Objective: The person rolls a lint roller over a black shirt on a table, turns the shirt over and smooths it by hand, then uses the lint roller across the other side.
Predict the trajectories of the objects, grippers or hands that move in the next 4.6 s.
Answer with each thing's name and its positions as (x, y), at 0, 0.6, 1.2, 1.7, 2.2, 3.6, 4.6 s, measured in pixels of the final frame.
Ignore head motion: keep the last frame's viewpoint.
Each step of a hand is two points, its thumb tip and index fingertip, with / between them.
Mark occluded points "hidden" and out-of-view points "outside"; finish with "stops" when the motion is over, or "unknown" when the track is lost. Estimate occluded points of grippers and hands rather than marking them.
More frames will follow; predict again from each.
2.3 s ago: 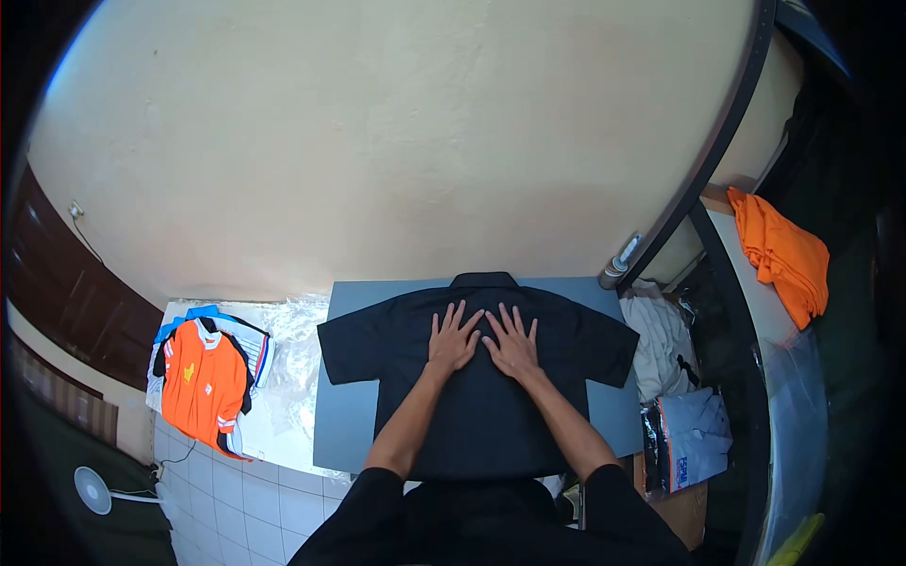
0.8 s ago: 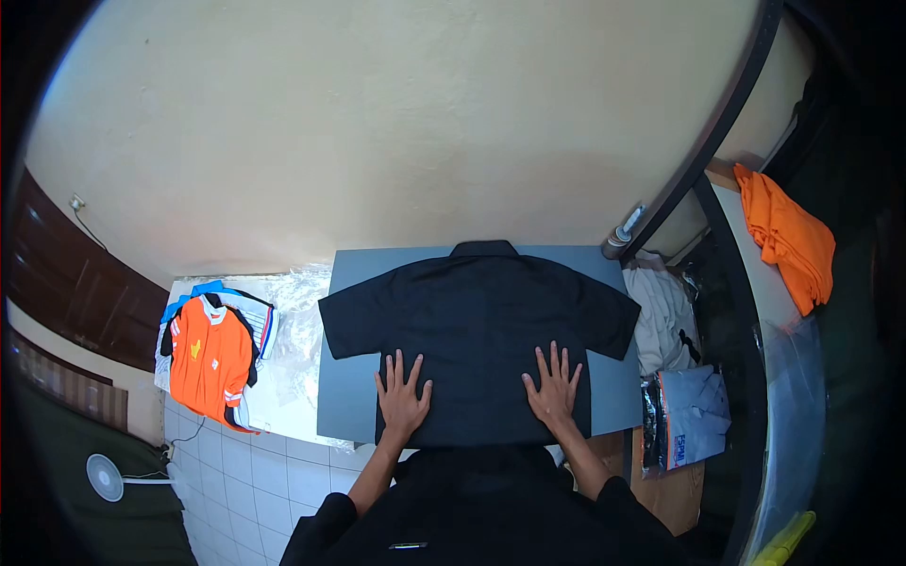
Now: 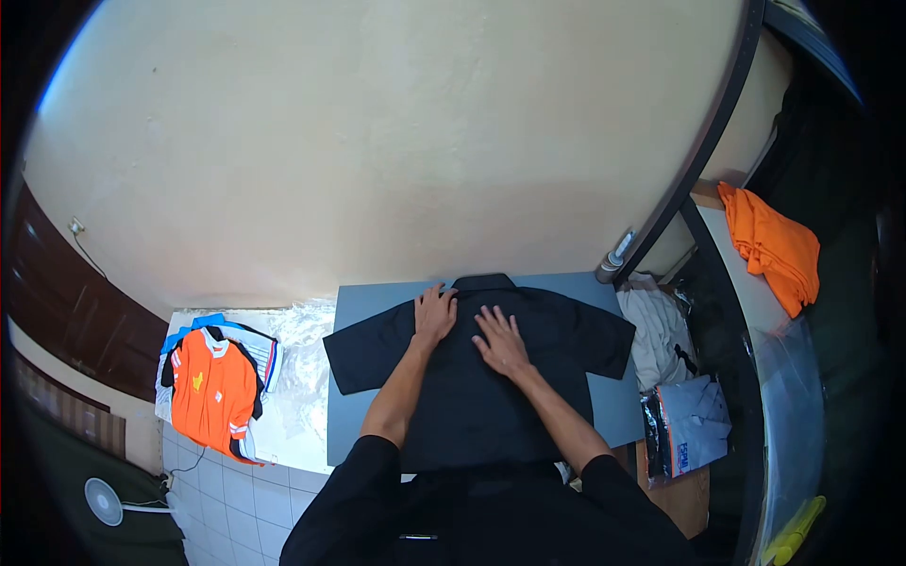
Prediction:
left hand: (452, 300)/(450, 287) (439, 287)/(435, 285) (455, 315)/(446, 294) (451, 313)/(443, 293) (504, 287)/(499, 283) (452, 307)/(449, 291) (455, 308)/(450, 289)
right hand: (474, 340)/(478, 316) (449, 364)/(451, 339) (510, 316)/(518, 294) (512, 308)/(520, 288) (511, 294)/(511, 285) (512, 306)/(519, 289) (457, 286)/(460, 285)

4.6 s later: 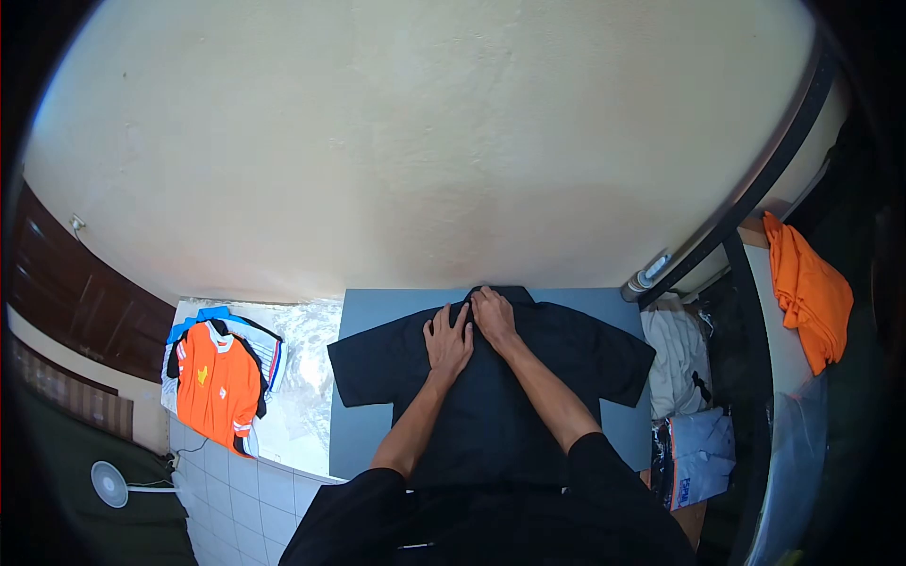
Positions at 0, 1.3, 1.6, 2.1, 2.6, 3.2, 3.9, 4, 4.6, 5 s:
right hand: (472, 300)/(475, 298) (469, 301)/(469, 295) (471, 299)/(472, 295) (471, 305)/(472, 301) (510, 324)/(524, 300) (540, 343)/(554, 319) (617, 353)/(633, 335) (612, 358)/(626, 338) (651, 353)/(655, 362) (657, 345)/(657, 350)

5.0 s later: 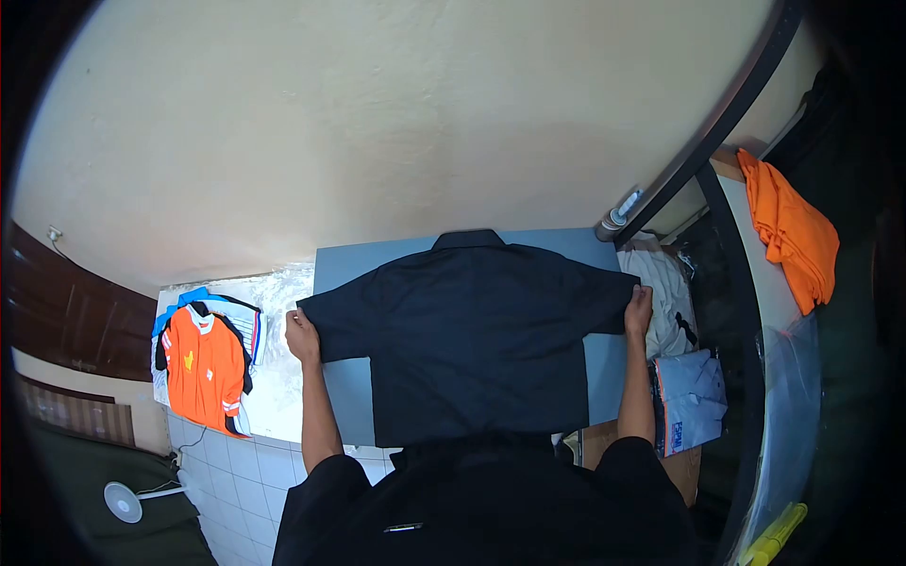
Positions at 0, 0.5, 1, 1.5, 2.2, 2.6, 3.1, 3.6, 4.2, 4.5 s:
lint roller: (617, 218) (617, 218) (617, 218) (619, 217) (450, 420) (439, 432) (421, 437) (416, 348) (423, 439) (407, 344)
left hand: (297, 307)/(299, 315) (298, 311)/(297, 315) (356, 302)/(350, 291) (494, 381)/(501, 353) (386, 398)/(386, 382) (390, 435)/(399, 429) (378, 436)/(387, 435) (393, 429)/(357, 407) (363, 431)/(346, 410) (356, 423)/(339, 404)
right hand: (637, 285)/(637, 290) (637, 292)/(641, 291) (626, 258)/(626, 255) (636, 203)/(622, 201) (471, 429)/(469, 419) (455, 437)/(458, 428) (441, 442)/(442, 431) (431, 357)/(433, 345) (440, 438)/(437, 426) (422, 353)/(426, 343)

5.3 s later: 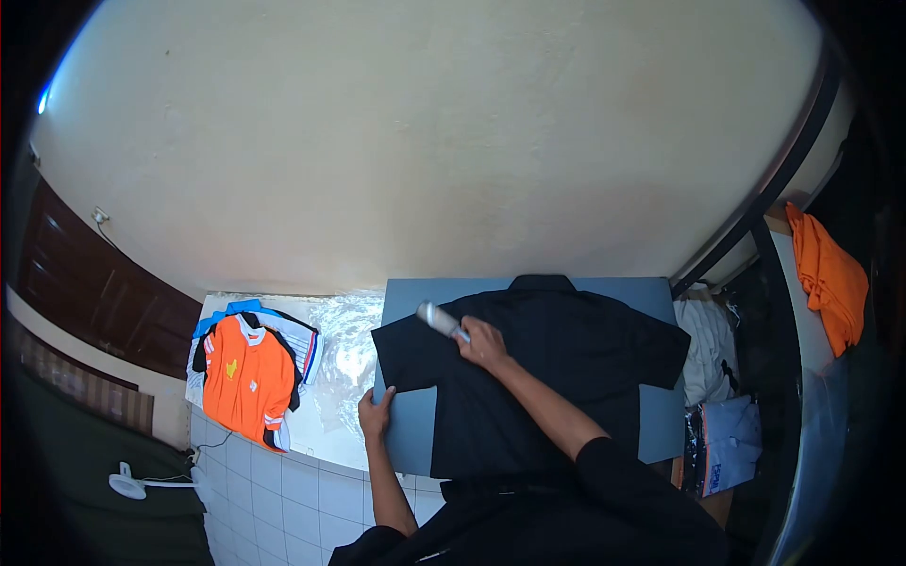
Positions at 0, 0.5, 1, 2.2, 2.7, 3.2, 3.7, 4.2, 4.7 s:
lint roller: (447, 325) (412, 368) (402, 344) (462, 345) (483, 359) (575, 329) (555, 332) (634, 329) (666, 376)
right hand: (455, 336)/(465, 330) (425, 376)/(430, 365) (412, 353)/(417, 342) (469, 360)/(479, 351) (490, 376)/(501, 373) (572, 344)/(581, 349) (559, 347)/(570, 349) (630, 339)/(632, 349) (652, 393)/(655, 397)

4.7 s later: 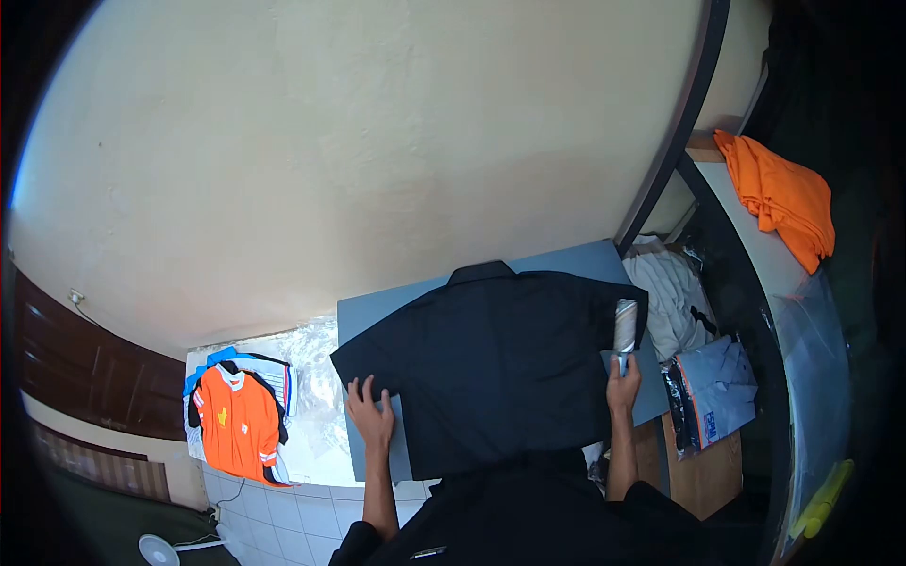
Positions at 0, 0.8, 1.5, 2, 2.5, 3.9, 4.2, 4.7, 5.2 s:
lint roller: (624, 337) (569, 351) (530, 395) (595, 344) (594, 343) (616, 338) stops
left hand: (386, 391)/(373, 377) (434, 386)/(417, 368) (458, 401)/(445, 379) stops
right hand: (614, 357)/(618, 360) (569, 371)/(579, 351) (537, 415)/(544, 411) (594, 367)/(595, 369) (596, 362)/(596, 368) (614, 359)/(614, 363) stops

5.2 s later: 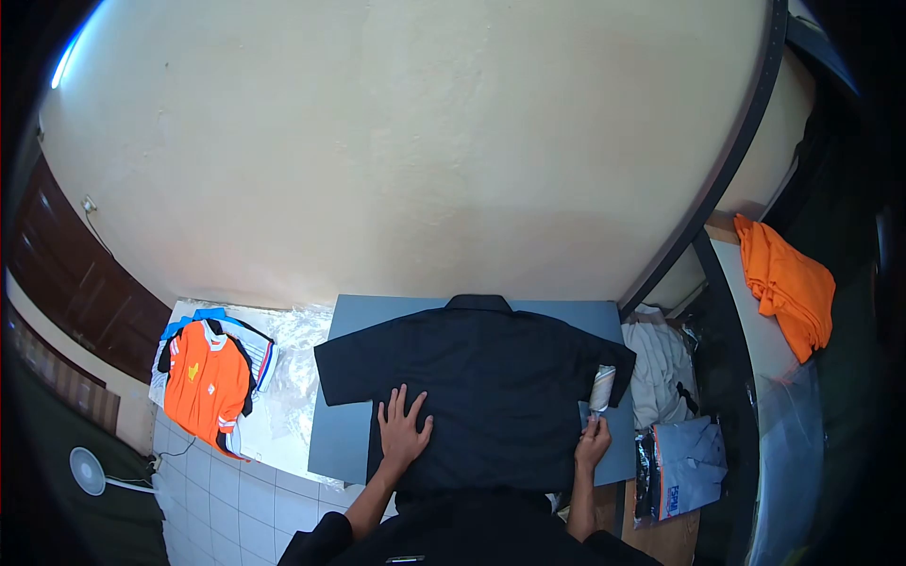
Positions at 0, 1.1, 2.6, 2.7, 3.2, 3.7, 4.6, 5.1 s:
lint roller: (600, 398) (600, 398) (525, 375) (515, 372) (555, 364) (557, 371) (550, 371) (548, 369)
left hand: (431, 419)/(423, 394) (430, 418)/(422, 393) (429, 417)/(421, 393) (429, 415)/(419, 390) (451, 380)/(445, 355) (477, 358)/(477, 333) unknown
right hand: (594, 416)/(589, 422) (594, 416)/(590, 421) (533, 395)/(539, 390) (517, 396)/(522, 392) (548, 383)/(541, 390) (549, 387)/(542, 393) (542, 388)/(538, 396) (541, 390)/(536, 396)

